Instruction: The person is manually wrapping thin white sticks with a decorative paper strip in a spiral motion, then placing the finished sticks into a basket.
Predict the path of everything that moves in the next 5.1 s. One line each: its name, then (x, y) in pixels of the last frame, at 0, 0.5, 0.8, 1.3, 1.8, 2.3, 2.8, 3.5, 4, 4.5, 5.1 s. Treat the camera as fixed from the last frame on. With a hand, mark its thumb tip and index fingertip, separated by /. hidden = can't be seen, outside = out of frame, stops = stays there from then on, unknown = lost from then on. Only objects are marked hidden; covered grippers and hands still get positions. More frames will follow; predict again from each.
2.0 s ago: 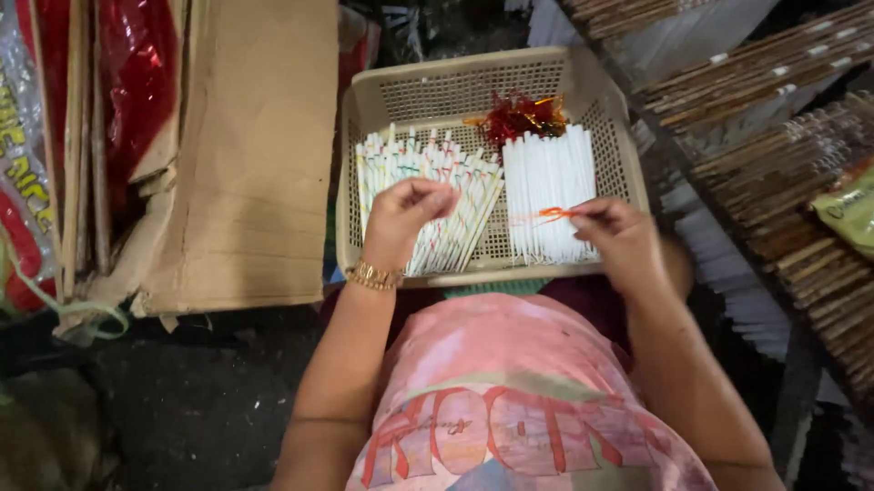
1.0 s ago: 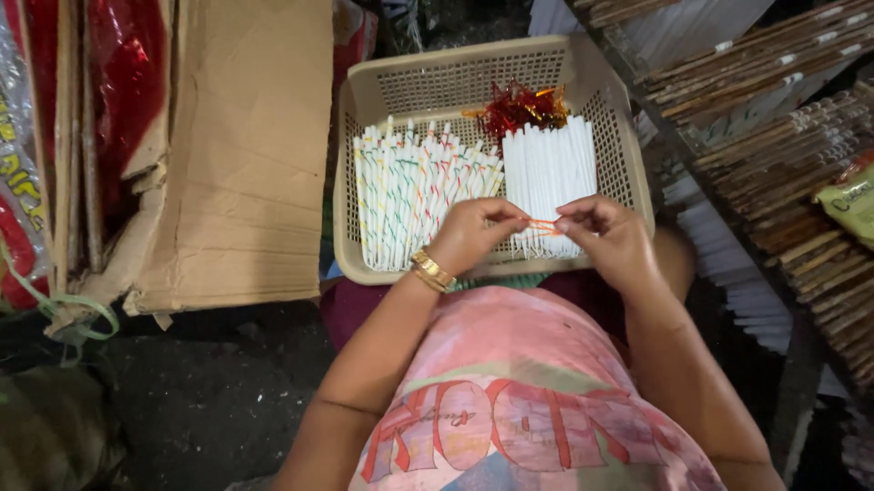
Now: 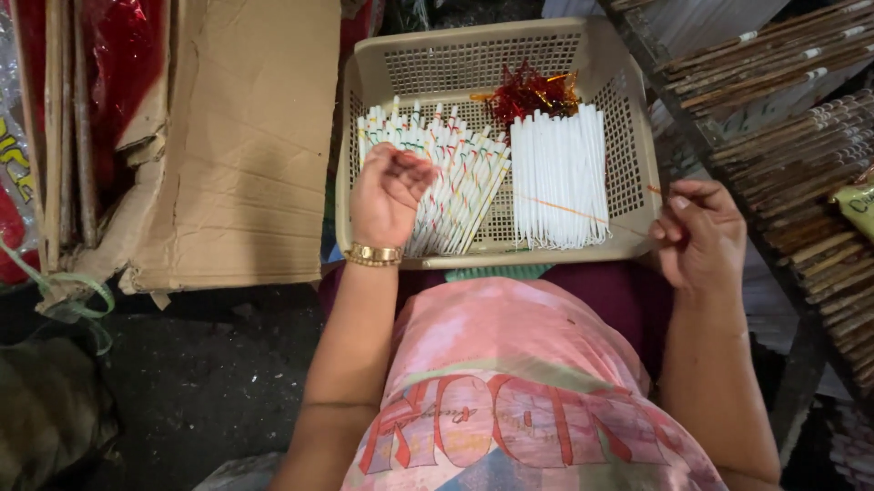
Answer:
thin orange foil strip: (567, 210) (550, 204) (551, 213) (552, 231) (539, 219) (567, 226) (560, 233) (600, 241) (620, 245) (567, 217) (568, 185)
thin white stick: hidden hidden hidden hidden hidden hidden hidden hidden hidden (485, 147) (521, 193)
left hand: (390, 150)/(396, 154) (371, 151)/(364, 147) (376, 155)/(370, 144) (545, 231)/(527, 169) (505, 207)/(480, 158) (502, 210)/(486, 170) (547, 248)/(528, 190) (513, 176)/(512, 159) (518, 208)/(507, 197) (480, 150)/(503, 159) (529, 185)/(537, 148)
right hand: (674, 200)/(682, 194) (725, 209)/(744, 196) (779, 222)/(793, 209) (613, 230)/(609, 211) (567, 225)/(554, 230) (690, 264)/(689, 255) (549, 218)/(525, 216) (739, 221)/(760, 217) (823, 276)/(829, 289) (642, 178)/(640, 176) (609, 188)/(610, 186)

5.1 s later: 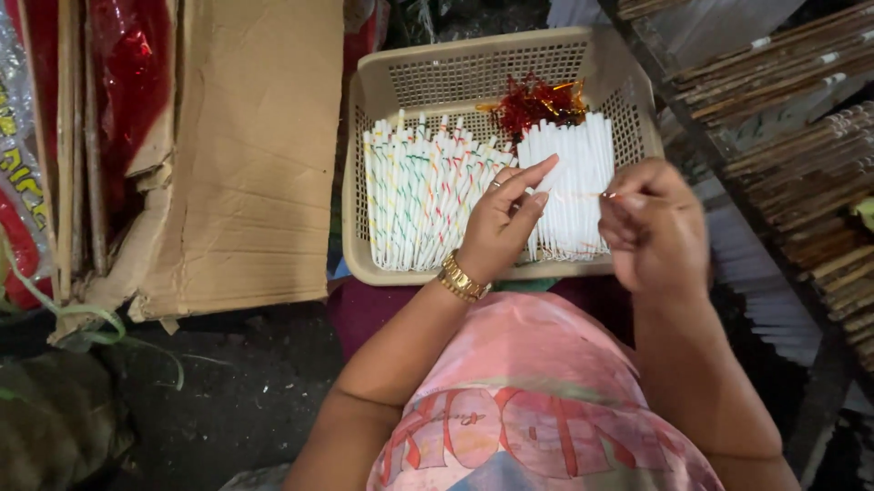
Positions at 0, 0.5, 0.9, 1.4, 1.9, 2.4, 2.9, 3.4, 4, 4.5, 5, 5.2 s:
thin orange foil strip: (580, 196) (577, 208) (574, 201) (582, 212) (575, 225) (568, 201) (567, 196) (513, 186) (522, 181) (530, 179) (532, 174) (537, 189)
thin white stick: (533, 205) (536, 210) (545, 222) (542, 239) (543, 239) (531, 237) (529, 237) (503, 208) (520, 169) (533, 121) (515, 102) (484, 104)
left hand: (541, 196)/(548, 159) (547, 206)/(548, 166) (560, 215)/(562, 178) (563, 213)/(566, 183) (563, 229)/(568, 193) (557, 217)/(561, 178) (552, 210)/(562, 176) (486, 133)/(517, 109) (523, 155)/(517, 118) (532, 179)/(522, 140) (535, 192)/(523, 144) (534, 196)/(522, 147)
right hand: (624, 200)/(624, 197) (600, 214)/(604, 210) (579, 199)/(587, 194) (572, 203)/(582, 197) (572, 213)/(582, 204) (583, 198)/(581, 204) (581, 199)/(578, 201) (540, 207)/(533, 208) (539, 201)/(539, 207) (532, 201)/(536, 209) (542, 196)/(543, 197) (550, 193)/(547, 194)

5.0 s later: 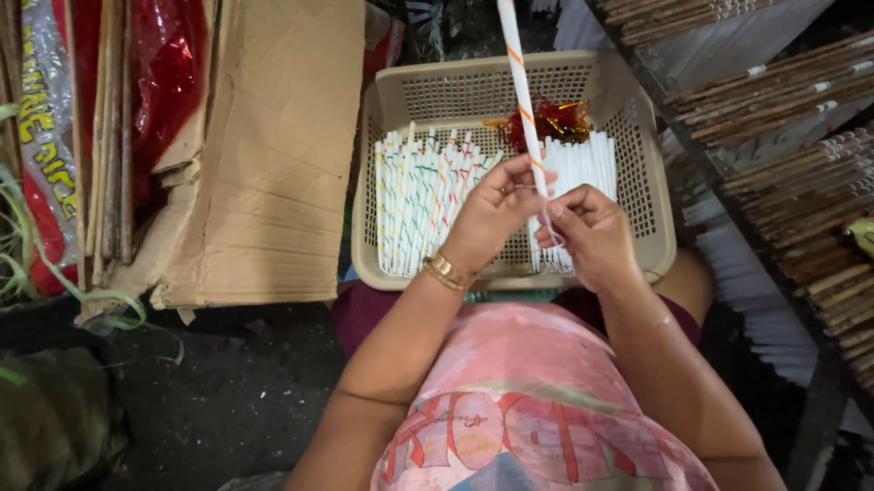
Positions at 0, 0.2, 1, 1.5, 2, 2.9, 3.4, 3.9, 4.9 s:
thin orange foil strip: (541, 184) (545, 198) (556, 216) (558, 231) (557, 236) (622, 252) (657, 260) (603, 246) (580, 245)
thin white stick: (527, 116) (497, 117) (458, 141) (448, 162) (446, 167) (407, 168) hidden hidden hidden
thin white stick: hidden hidden hidden hidden hidden hidden hidden (526, 196) (555, 247)
left hand: (543, 201)/(534, 156) (543, 205)/(532, 158) (549, 217)/(529, 159) (549, 221)/(515, 153) (545, 218)/(533, 170) (417, 227)/(406, 192) (537, 245)/(526, 217) (526, 195)/(521, 180) (572, 228)/(572, 199)
right hand: (550, 205)/(551, 206) (558, 203)/(555, 204) (569, 213)/(582, 219) (559, 222)/(571, 229) (565, 218)/(576, 226) unknown

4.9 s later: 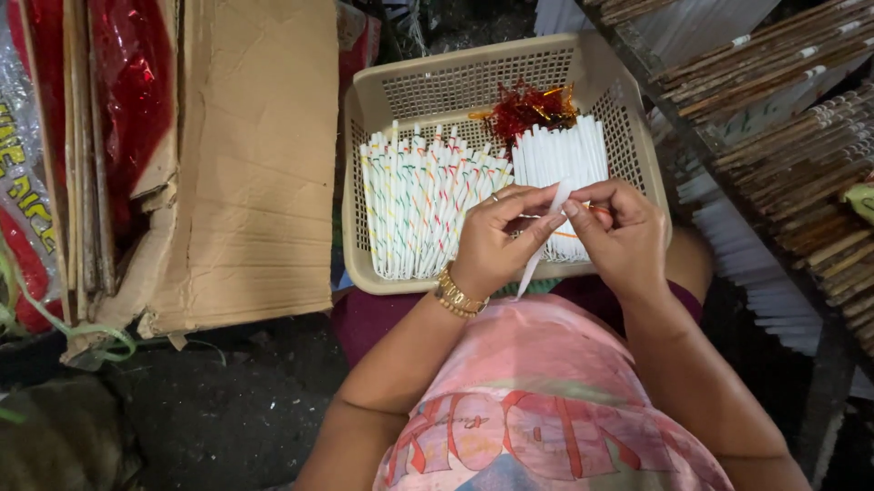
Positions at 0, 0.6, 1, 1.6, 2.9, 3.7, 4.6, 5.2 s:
thin orange foil strip: (568, 232) (570, 231) (567, 202) (564, 196) (514, 200) (530, 199) (550, 218) (576, 228)
thin white stick: (544, 236) (542, 242) (531, 238) (523, 241) (507, 170) (465, 120) (443, 155) (443, 165)
left hand: (558, 215)/(556, 186) (548, 214)/(555, 198) (551, 212)/(562, 180) (546, 214)/(551, 180) (508, 177)/(503, 147) (532, 206)/(522, 157) (537, 219)/(523, 166) (529, 213)/(538, 186)
right hand: (571, 203)/(575, 199) (569, 212)/(571, 209) (576, 197)/(580, 202) (584, 195)/(577, 196) (528, 220)/(528, 224) (540, 206)/(541, 208) (550, 216)/(560, 226) (554, 210)/(566, 222)

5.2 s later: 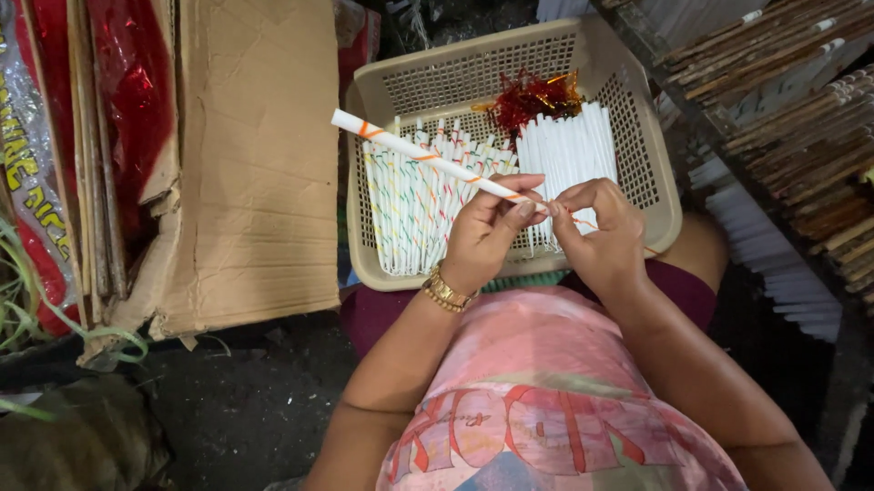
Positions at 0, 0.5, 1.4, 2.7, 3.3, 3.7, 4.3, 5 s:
thin orange foil strip: (576, 221) (616, 229) (681, 243) (598, 205) (591, 215) (588, 200) (576, 196) (521, 210)
thin white stick: (440, 162) (423, 131) hidden hidden hidden hidden hidden hidden
thin white stick: hidden hidden hidden (555, 238) (562, 246) (545, 244) (535, 244) (519, 208)
left hand: (528, 207)/(537, 179) (492, 192)/(496, 171) (539, 219)/(532, 210) (570, 214)/(567, 184) (580, 223)/(587, 188) (574, 211)/(584, 177) (558, 200)/(574, 172) (493, 153)/(507, 134)
right hand: (554, 203)/(567, 215) (643, 176)/(658, 179) (820, 171)/(788, 186) (578, 202)/(582, 194) (587, 206)/(596, 200) (594, 193)/(595, 192) (587, 194)/(586, 196) (533, 219)/(532, 225)

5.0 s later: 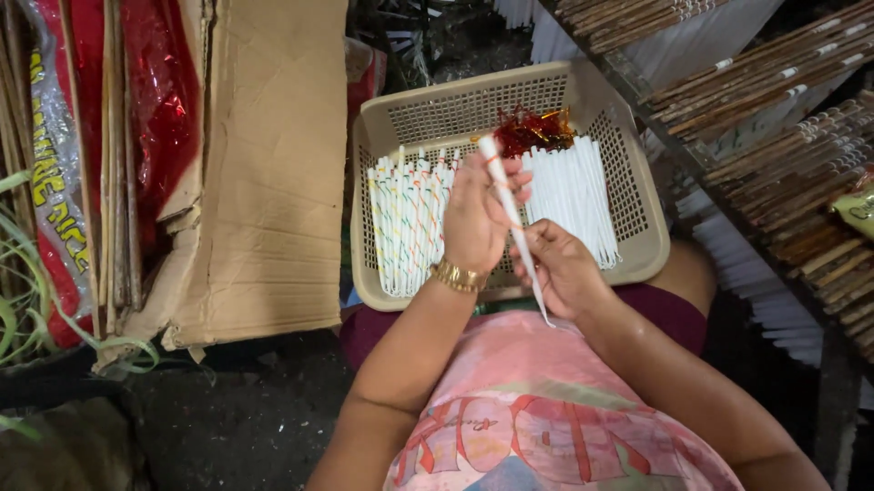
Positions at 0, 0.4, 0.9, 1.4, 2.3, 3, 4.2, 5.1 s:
thin orange foil strip: (516, 226) (521, 211) (523, 225) (528, 214) (551, 238) (533, 232) hidden hidden
thin white stick: (515, 225) (514, 193) (504, 161) (472, 151) (448, 177) (447, 190) hidden hidden
left hand: (490, 173)/(504, 156) (528, 208)/(522, 172) (516, 204)/(513, 174) (533, 230)/(519, 180) (533, 235)/(503, 175) (531, 236)/(535, 211) (469, 182)/(481, 173) (499, 146)/(500, 143)
right hand: (527, 236)/(527, 241) (534, 229)/(534, 234) (532, 235)/(533, 238) (542, 226)/(544, 230) (544, 241)/(557, 245) (558, 236)/(569, 242) (668, 261)/(676, 236) (663, 247)/(658, 245)

